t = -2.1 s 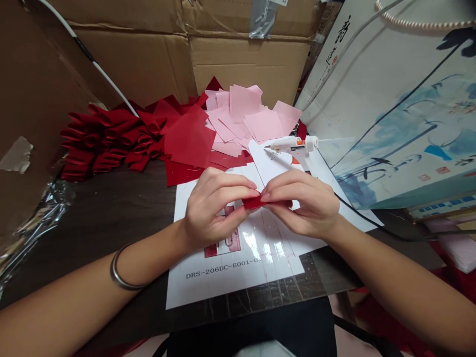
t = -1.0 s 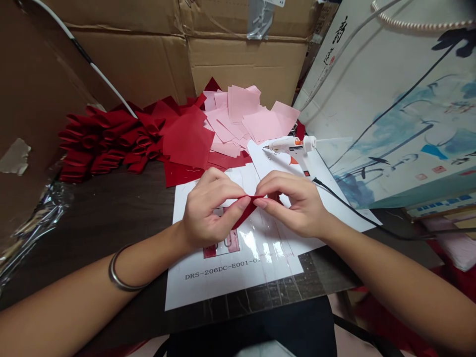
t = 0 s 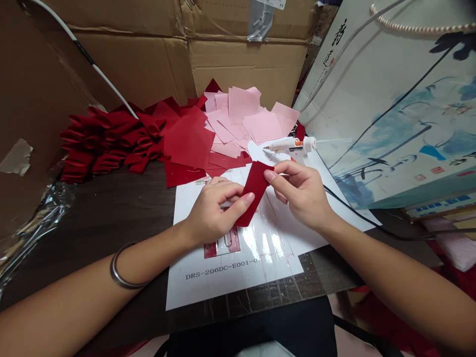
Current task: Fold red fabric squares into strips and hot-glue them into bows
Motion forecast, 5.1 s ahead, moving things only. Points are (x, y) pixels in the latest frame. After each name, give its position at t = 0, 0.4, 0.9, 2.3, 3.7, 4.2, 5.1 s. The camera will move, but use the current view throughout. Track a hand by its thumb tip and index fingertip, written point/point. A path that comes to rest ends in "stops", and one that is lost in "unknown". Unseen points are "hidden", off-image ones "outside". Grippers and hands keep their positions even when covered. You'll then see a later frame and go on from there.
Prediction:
folded red fabric strip: (254, 191) (255, 194) (254, 194) (263, 183) (72, 92) stops
red fabric square: (187, 140) (187, 140) (187, 140) (187, 140) (187, 140) (192, 131) (253, 186)
left hand: (254, 195)/(245, 212) (254, 194)/(250, 213) (256, 194)/(255, 210) (254, 197)/(260, 211) (67, 88)/(52, 72) (195, 141)/(184, 134) (249, 174)/(243, 170)
right hand: (265, 174)/(270, 186) (257, 186)/(270, 208) (256, 184)/(267, 208) (267, 173)/(278, 202) (263, 173)/(254, 171) (259, 176)/(253, 178) (256, 178)/(251, 174)

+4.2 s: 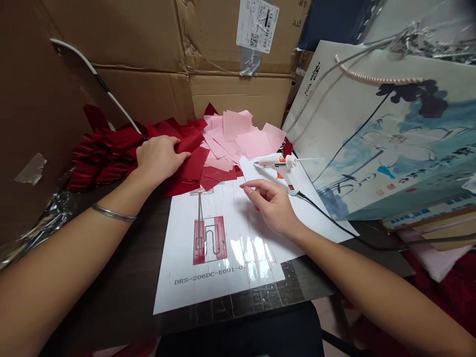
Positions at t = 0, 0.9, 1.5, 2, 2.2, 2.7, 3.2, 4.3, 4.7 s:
red fabric square: (190, 149) (239, 198) (234, 174) (235, 175) (235, 177) (245, 171) (229, 181) (234, 177) (236, 179)
left hand: (192, 156)/(183, 150) (237, 187)/(232, 184) (227, 180)/(225, 182) (225, 180)/(209, 192) (225, 182)/(214, 192) (232, 187)/(227, 183) (218, 180)/(218, 183) (226, 182)/(215, 181) (228, 181)/(222, 167)
right hand: (246, 189)/(241, 191) (243, 191)/(239, 187) (248, 180)/(250, 184) (243, 189)/(242, 180) (244, 191)/(241, 181) (244, 186)/(243, 181) (256, 186)/(245, 170) (243, 191)/(242, 173) (246, 189)/(248, 167)

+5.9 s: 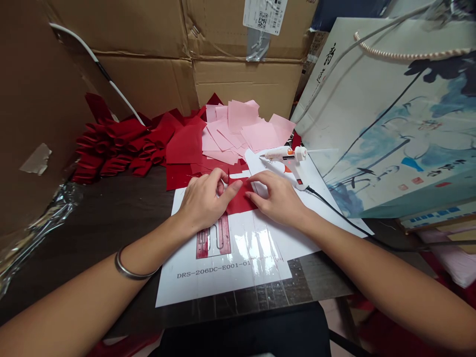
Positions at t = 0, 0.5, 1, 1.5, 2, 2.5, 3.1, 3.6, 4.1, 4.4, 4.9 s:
red fabric square: (240, 196) (239, 199) (241, 182) (240, 193) (243, 198) (242, 195) (242, 195) (242, 194) (245, 191) (249, 181) (252, 186)
left hand: (240, 185)/(228, 186) (235, 182)/(238, 173) (230, 182)/(228, 167) (230, 188)/(232, 170) (235, 186)/(237, 173) (240, 201)/(242, 190) (240, 202)/(242, 197) (244, 204)/(234, 179) (238, 191)/(235, 191) (239, 185)/(230, 182) (232, 179)/(225, 172)
right hand: (248, 193)/(246, 186) (246, 190)/(244, 191) (251, 181)/(250, 185) (256, 184)/(258, 173) (244, 207)/(238, 194) (252, 204)/(244, 197) (252, 203)/(241, 187) (246, 198)/(254, 194) (245, 199)/(254, 182) (246, 195)/(241, 183) (248, 190)/(242, 185)

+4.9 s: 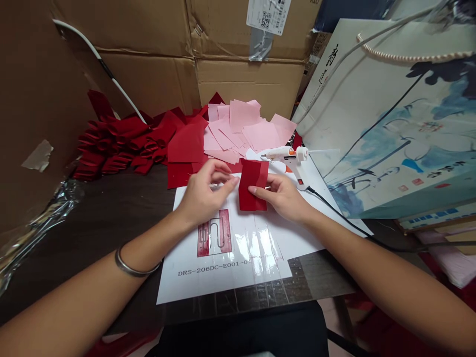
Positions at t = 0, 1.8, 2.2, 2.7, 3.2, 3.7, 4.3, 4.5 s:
folded red fabric strip: (100, 105) (112, 105) (131, 113) (137, 115) (132, 76) (231, 170) (237, 178) (220, 160)
left hand: (234, 178)/(226, 171) (115, 106)/(98, 99) (127, 110)/(113, 103) (136, 122)/(135, 115) (141, 89)/(134, 77) (226, 177)/(237, 170) (240, 194)/(240, 175) (220, 171)/(214, 145)

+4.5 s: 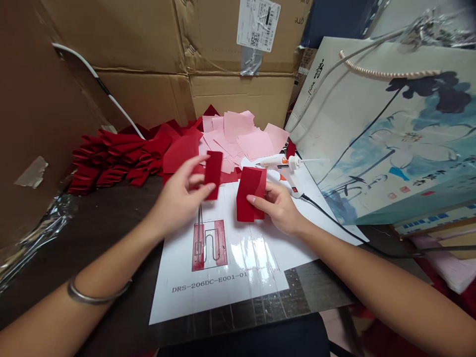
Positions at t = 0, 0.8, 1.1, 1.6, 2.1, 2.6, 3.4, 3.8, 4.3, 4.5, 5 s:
folded red fabric strip: (213, 175) (126, 120) (140, 125) hidden hidden hidden hidden hidden hidden hidden hidden
red fabric square: (251, 194) (247, 198) (249, 198) (245, 199) (240, 207) (244, 209) stops
left hand: (214, 184)/(209, 157) (151, 127)/(141, 120) (160, 130)/(153, 126) (247, 191)/(244, 190) (237, 200)/(232, 187) (240, 212)/(238, 212) (238, 215)/(241, 211) (238, 214)/(240, 210) (237, 214)/(239, 214) (239, 214)/(241, 212) (240, 216)/(242, 209)
right hand: (248, 198)/(243, 193) (245, 201)/(241, 201) (246, 201)/(241, 200) (243, 204)/(236, 194) (240, 208)/(242, 180) (244, 208)/(241, 183) (252, 201)/(247, 197) (252, 207)/(241, 196) (254, 207)/(244, 196) (254, 207)/(243, 196) (256, 201)/(246, 198)

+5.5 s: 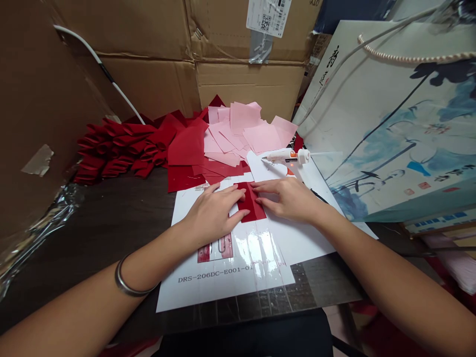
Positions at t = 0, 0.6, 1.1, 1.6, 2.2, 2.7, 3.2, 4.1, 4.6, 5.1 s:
left hand: (245, 210)/(247, 199) (247, 211)/(246, 199) (246, 210)/(246, 199) (247, 211)/(245, 200) (247, 210)/(244, 201) (247, 211)/(246, 195) (248, 213)/(245, 197) (239, 202)/(243, 199) (241, 212)/(244, 199) (235, 212)/(245, 195)
right hand: (260, 199)/(249, 191) (260, 199)/(250, 191) (259, 198)/(249, 194) (261, 197)/(251, 194) (261, 198)/(251, 194) (263, 199)/(249, 198) (262, 211)/(239, 208) (264, 224)/(253, 229) (263, 219)/(248, 226) (259, 218)/(240, 220)

